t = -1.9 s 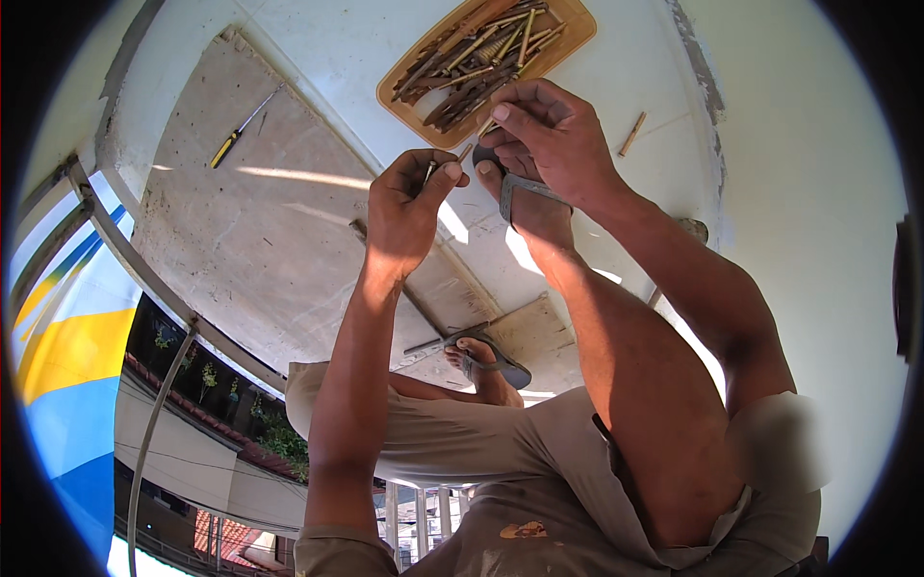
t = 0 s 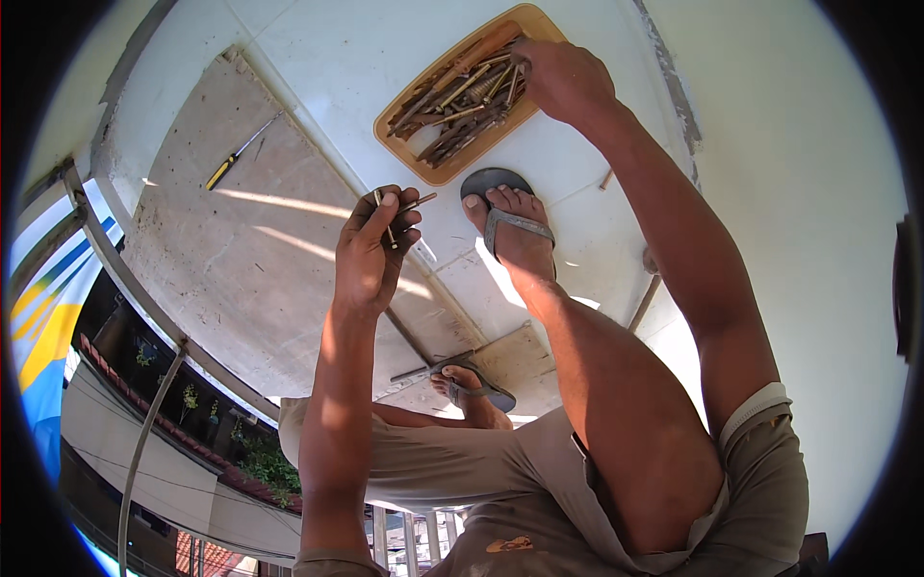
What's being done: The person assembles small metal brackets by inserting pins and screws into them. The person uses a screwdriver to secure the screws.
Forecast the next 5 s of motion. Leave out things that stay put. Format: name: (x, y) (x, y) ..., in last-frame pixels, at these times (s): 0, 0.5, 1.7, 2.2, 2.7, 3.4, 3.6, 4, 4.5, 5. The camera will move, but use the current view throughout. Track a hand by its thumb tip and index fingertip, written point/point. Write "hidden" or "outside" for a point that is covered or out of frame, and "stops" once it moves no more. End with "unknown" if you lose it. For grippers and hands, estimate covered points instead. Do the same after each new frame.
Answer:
T-handle socket wrench: (401, 329) (401, 329) (401, 329) (401, 329) (401, 320) (367, 303) (370, 298) (360, 325) (314, 349) outside
pair of metal bolts: (400, 215) (405, 171) (341, 204) hidden hidden hidden hidden hidden hidden hidden
bunch of brass anchor bolts: hidden (501, 74) (648, 99) (623, 148) (576, 131) (564, 134) (566, 131) (561, 145) (562, 161) (677, 330)
rusty anchor bolt: (606, 179) (606, 179) (606, 179) (606, 179) (578, 164) (567, 163) (572, 160) (575, 157) (571, 163) hidden
left hand: (387, 195)/(398, 190) (382, 152)/(404, 144) (366, 189)/(364, 210) (386, 276)/(357, 280) (380, 289)/(373, 293) (300, 216)/(319, 208) (291, 206)/(321, 200) (312, 212)/(343, 206) (337, 248)/(364, 250) outside
right hand: (533, 73)/(527, 67) (512, 67)/(522, 69) (638, 96)/(636, 91) (605, 151)/(618, 142) (569, 136)/(564, 128) (557, 143)/(549, 135) (563, 135)/(554, 128) (560, 133)/(543, 129) (552, 146)/(528, 144) (680, 305)/(664, 293)

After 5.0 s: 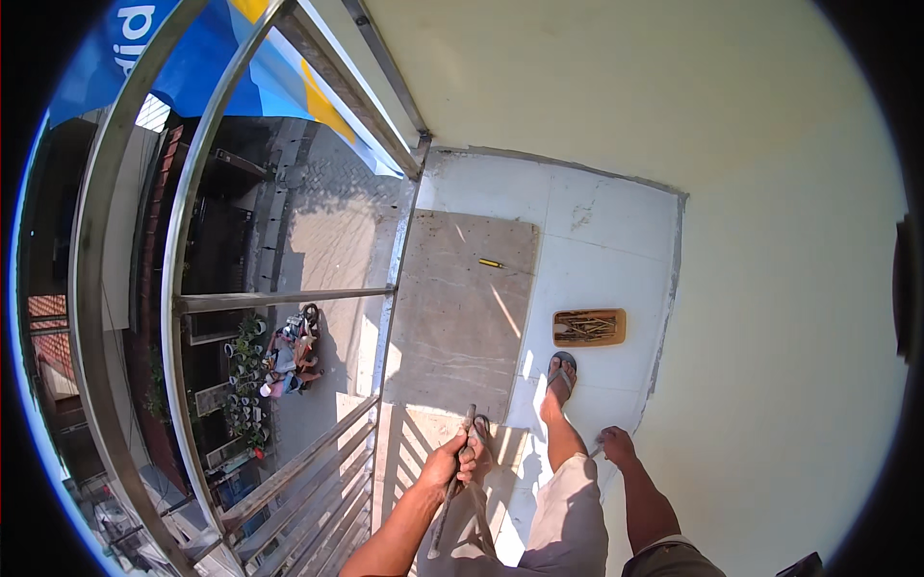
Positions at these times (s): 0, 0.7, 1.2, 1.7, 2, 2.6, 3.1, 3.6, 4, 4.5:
T-handle socket wrench: (453, 483) outside outside outside (457, 568) (547, 423) (545, 398) (550, 395) (554, 398) (563, 391)
bunch of brass anchor bolts: (599, 447) hidden hidden hidden hidden (598, 352) hidden hidden hidden hidden
left hand: (463, 431)/(473, 443) outside outside (394, 569)/(405, 576) (478, 518)/(486, 534) (545, 371)/(561, 388) (558, 359)/(564, 372) (563, 356)/(568, 369) (567, 358)/(571, 369) (574, 354)/(579, 367)
right hand: (606, 433)/(601, 432) (551, 411)/(553, 409) (488, 476)/(494, 464) (551, 505)/(543, 501) (591, 461)/(588, 463) (595, 352)/(598, 353) (593, 343)/(599, 337) (599, 338)/(597, 337) (604, 344)/(601, 347) (594, 323)/(601, 328)

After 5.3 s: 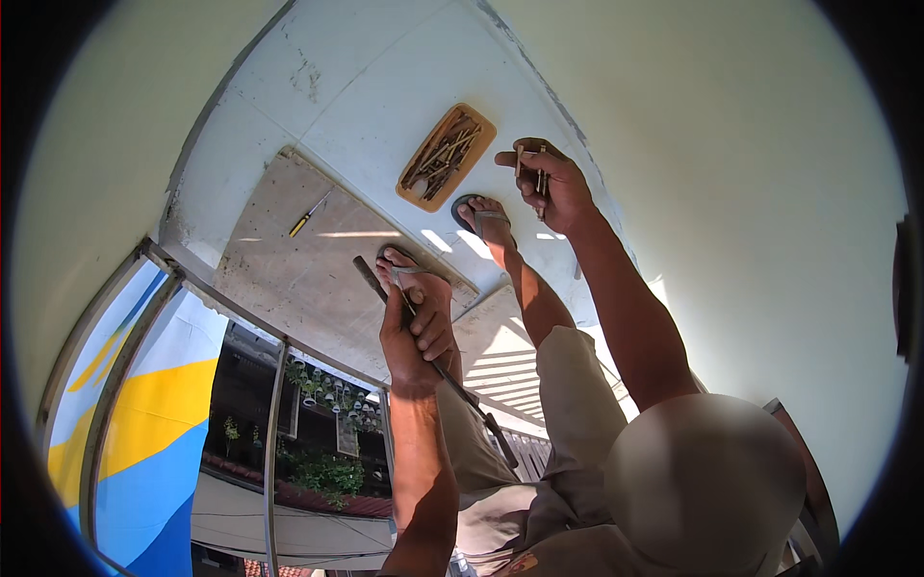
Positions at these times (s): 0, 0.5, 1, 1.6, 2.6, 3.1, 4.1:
T-handle socket wrench: (432, 362) (397, 474) (507, 530) (675, 532) (678, 504) (690, 499) (733, 448)
bunch of brass anchor bolts: (536, 176) (531, 226) (610, 400) (709, 494) (638, 501) (647, 501) (729, 442)
long brass bolt: hidden hidden hidden (701, 501) (677, 498) (693, 494) (746, 434)
left hand: (388, 289)/(418, 297) (331, 374)/(374, 409) (509, 487)/(533, 506) (700, 507)/(686, 509) (680, 497)/(673, 501) (695, 493)/(688, 497) (745, 436)/(741, 438)
right hand: (528, 155)/(518, 146) (539, 207)/(521, 197) (629, 385)/(611, 371) (711, 498)/(720, 479) (642, 502)/(643, 494) (651, 501)/(652, 495) (733, 441)/(734, 434)

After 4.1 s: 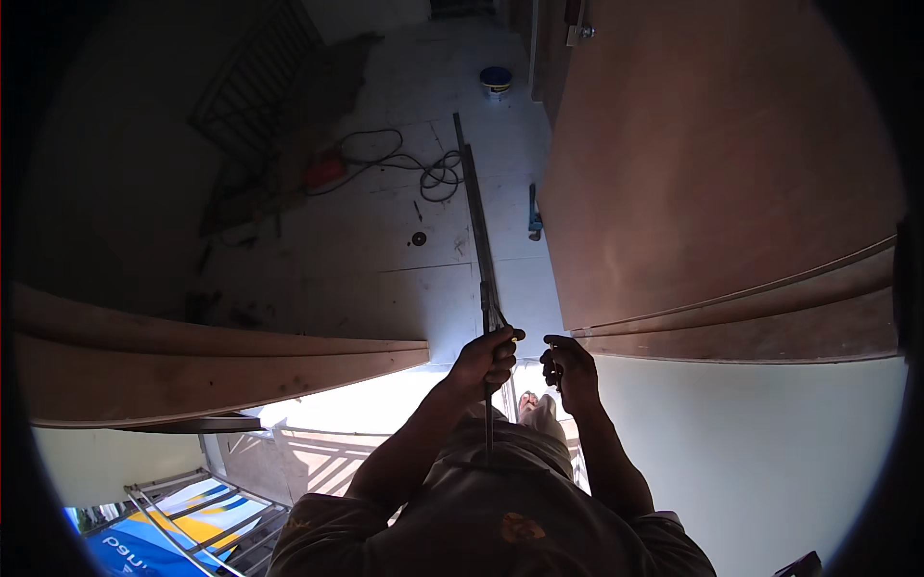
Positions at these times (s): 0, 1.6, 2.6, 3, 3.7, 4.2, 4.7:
T-handle socket wrench: (488, 387) (366, 71) (316, 32) (313, 29) (301, 39) (334, 83) (337, 96)
bunch of brass anchor bolts: (552, 368) (396, 49) (364, 15) hidden hidden hidden hidden
long brass bolt: (501, 320) (353, 60) (304, 32) (302, 34) (296, 47) (342, 95) (342, 105)
left hand: (507, 327)/(520, 338) (359, 67)/(366, 66) (311, 33)/(313, 33) (312, 33)/(313, 32) (297, 46)/(304, 50) (345, 93)/(351, 95) (349, 94)/(352, 98)
right hand: (555, 353)/(546, 340) (388, 43)/(384, 50) (360, 14)/(360, 18) (322, 24)/(325, 24) (315, 33)/(316, 34) (341, 79)/(341, 78) (342, 93)/(340, 93)

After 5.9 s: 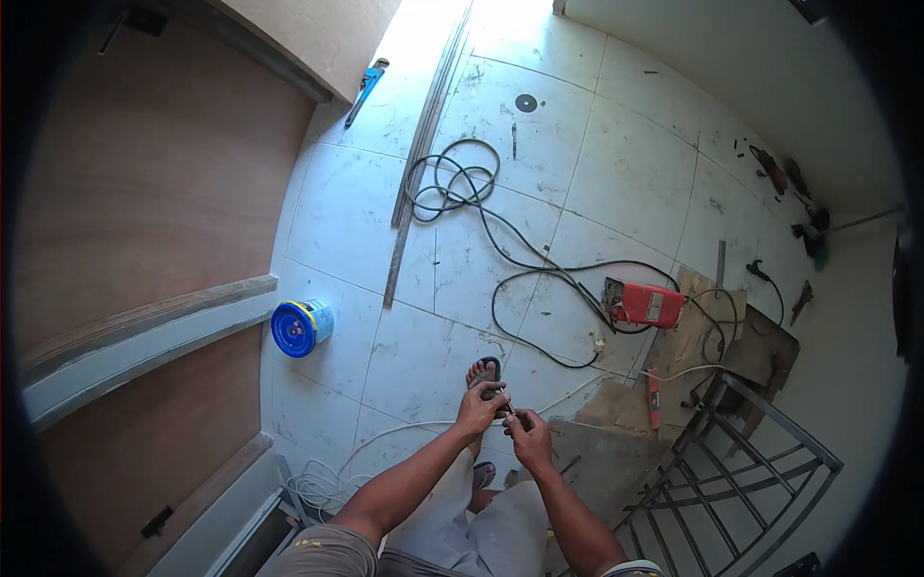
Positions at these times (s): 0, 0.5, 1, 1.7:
bunch of brass anchor bolts: (508, 410) (517, 350) (582, 267) (518, 129)
left hand: (508, 396)/(505, 388) (513, 346)/(504, 341) (579, 255)/(563, 252) (515, 117)/(502, 122)
right hand: (509, 419)/(509, 416) (521, 359)/(531, 357) (590, 267)/(585, 280) (524, 128)/(532, 143)

